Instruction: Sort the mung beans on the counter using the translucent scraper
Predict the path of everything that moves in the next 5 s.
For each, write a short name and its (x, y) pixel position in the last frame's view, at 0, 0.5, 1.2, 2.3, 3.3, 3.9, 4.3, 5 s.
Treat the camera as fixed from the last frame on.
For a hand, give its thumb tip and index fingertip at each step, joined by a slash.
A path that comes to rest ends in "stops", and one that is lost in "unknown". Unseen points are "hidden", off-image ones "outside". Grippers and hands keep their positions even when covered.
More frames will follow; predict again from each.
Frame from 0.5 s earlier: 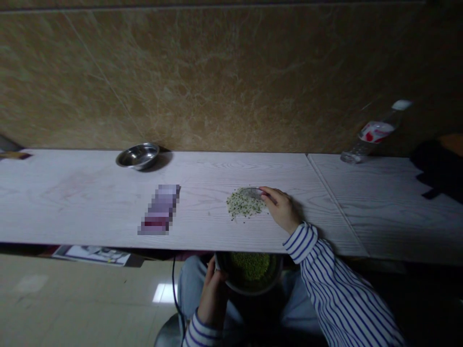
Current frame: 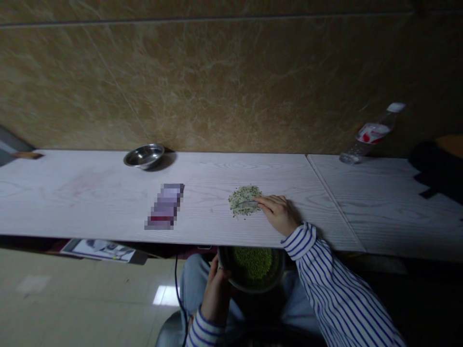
translucent plastic scraper: (247, 203) (249, 207) (261, 216) (261, 224) (256, 219) (250, 221) (254, 223) (241, 229)
right hand: (261, 204)/(251, 201) (262, 206)/(253, 203) (275, 219)/(265, 216) (276, 225)/(268, 221) (270, 222)/(260, 217) (263, 223)/(254, 219) (267, 225)/(257, 220) (254, 231)/(245, 223)

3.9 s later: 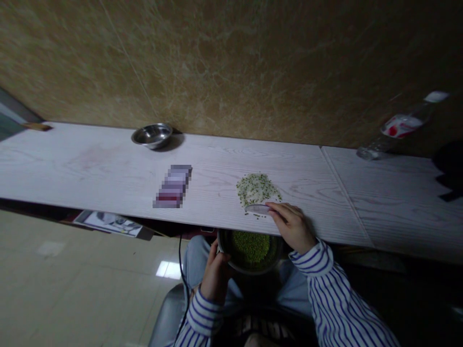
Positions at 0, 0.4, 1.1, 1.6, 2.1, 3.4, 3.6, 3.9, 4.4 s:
translucent plastic scraper: (258, 208) (262, 210) (249, 214) (255, 220) (276, 208) (255, 190) (259, 187) (270, 181) (271, 168)
steel bowl of mung beans: (250, 251) (251, 250) (252, 252) (254, 254) (253, 264) (249, 255) stops
left hand: (228, 254)/(224, 236) (228, 254)/(224, 236) (230, 255)/(225, 236) (232, 257)/(228, 237) (229, 264)/(228, 246) (227, 251)/(223, 239) (226, 249)/(222, 239) (227, 249)/(222, 239) (225, 249)/(218, 240)
right hand: (272, 211)/(263, 206) (275, 213)/(266, 207) (262, 218)/(253, 209) (269, 225)/(262, 215) (289, 217)/(287, 207) (265, 195)/(260, 189) (268, 192)/(263, 186) (278, 187)/(274, 181) (277, 171)/(276, 166)

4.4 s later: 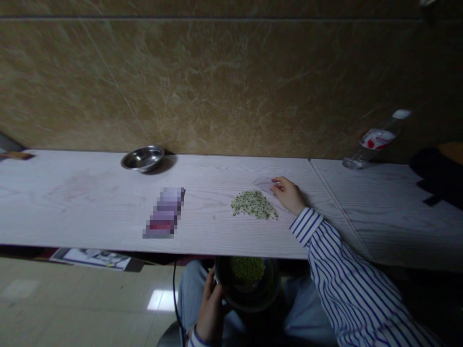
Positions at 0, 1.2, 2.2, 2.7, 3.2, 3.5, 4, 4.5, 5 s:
translucent plastic scraper: (265, 184) (254, 199) (260, 218) (261, 221) (276, 223) (278, 228) (276, 229) (266, 226) (261, 227)
left hand: (224, 277)/(216, 266) (224, 280)/(218, 267) (228, 287)/(221, 268) (227, 288)/(220, 269) (229, 284)/(222, 267) (230, 285)/(223, 268) (231, 284)/(224, 268) (229, 288)/(222, 269) (227, 287)/(221, 269)
right hand: (271, 187)/(269, 182) (264, 203)/(259, 198) (273, 220)/(266, 215) (274, 222)/(267, 217) (288, 227)/(281, 220) (292, 232)/(284, 225) (288, 236)/(283, 227) (277, 231)/(269, 223) (275, 231)/(267, 222)

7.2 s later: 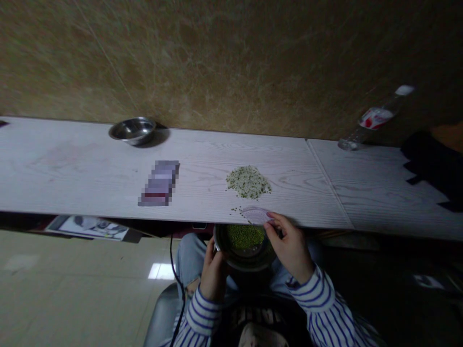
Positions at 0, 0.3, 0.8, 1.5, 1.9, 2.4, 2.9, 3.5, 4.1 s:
translucent plastic scraper: (255, 215) (260, 206) (247, 203) (234, 206) (241, 193) (237, 193) (224, 203) (244, 206) (247, 188)
steel bowl of mung beans: (246, 246) (242, 245) (233, 245) (228, 244) (225, 244) (223, 243) (220, 244) (229, 248) (234, 247)
left hand: (228, 249)/(220, 233) (223, 251)/(216, 234) (213, 251)/(207, 234) (206, 252)/(201, 234) (205, 250)/(199, 233) (201, 247)/(197, 232) (196, 250)/(193, 234) (206, 252)/(202, 235) (211, 247)/(206, 234)
right hand: (267, 223)/(264, 215) (270, 212)/(268, 205) (256, 207)/(253, 199) (244, 210)/(239, 204) (250, 197)/(247, 190) (247, 193)/(243, 187) (235, 201)/(229, 196) (256, 208)/(252, 201) (259, 190)/(253, 186)

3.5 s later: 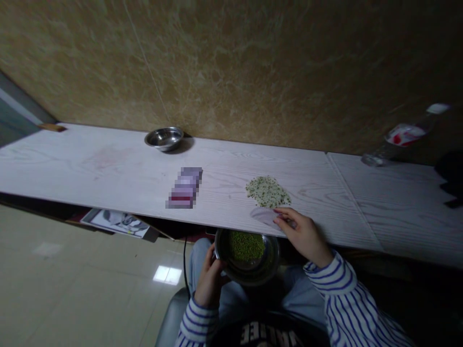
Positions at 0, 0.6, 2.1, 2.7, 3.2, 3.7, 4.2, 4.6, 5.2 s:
translucent plastic scraper: (264, 216) (266, 198) (269, 201) (272, 203) (275, 209) (274, 212) (275, 207) (272, 208) (268, 211)
steel bowl of mung beans: (247, 256) (252, 256) (255, 258) stops
left hand: (225, 258)/(219, 241) (229, 253)/(224, 240) (234, 255)/(228, 241) stops
right hand: (276, 219)/(271, 211) (279, 200)/(272, 196) (282, 204)/(275, 198) (284, 206)/(278, 200) (289, 212)/(283, 206) (288, 214)/(281, 207) (286, 209)/(280, 202) (284, 210)/(278, 203) (280, 211)/(274, 206)

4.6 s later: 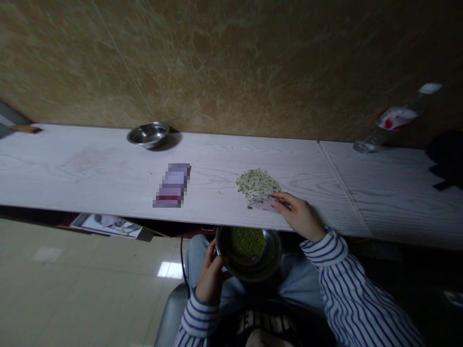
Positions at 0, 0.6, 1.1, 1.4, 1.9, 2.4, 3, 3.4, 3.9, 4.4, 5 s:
translucent plastic scraper: (263, 201) (259, 204) (253, 208) (250, 212) (259, 215) (253, 209) (246, 196) (246, 190) (258, 184) (265, 177) (257, 176)
right hand: (274, 203)/(269, 196) (271, 204)/(265, 199) (265, 208)/(259, 202) (262, 211)/(255, 205) (272, 216)/(266, 210) (266, 211)/(258, 204) (257, 200)/(252, 194) (255, 196)/(251, 189) (268, 189)/(263, 183) (274, 180)/(269, 174) (267, 180)/(262, 175)

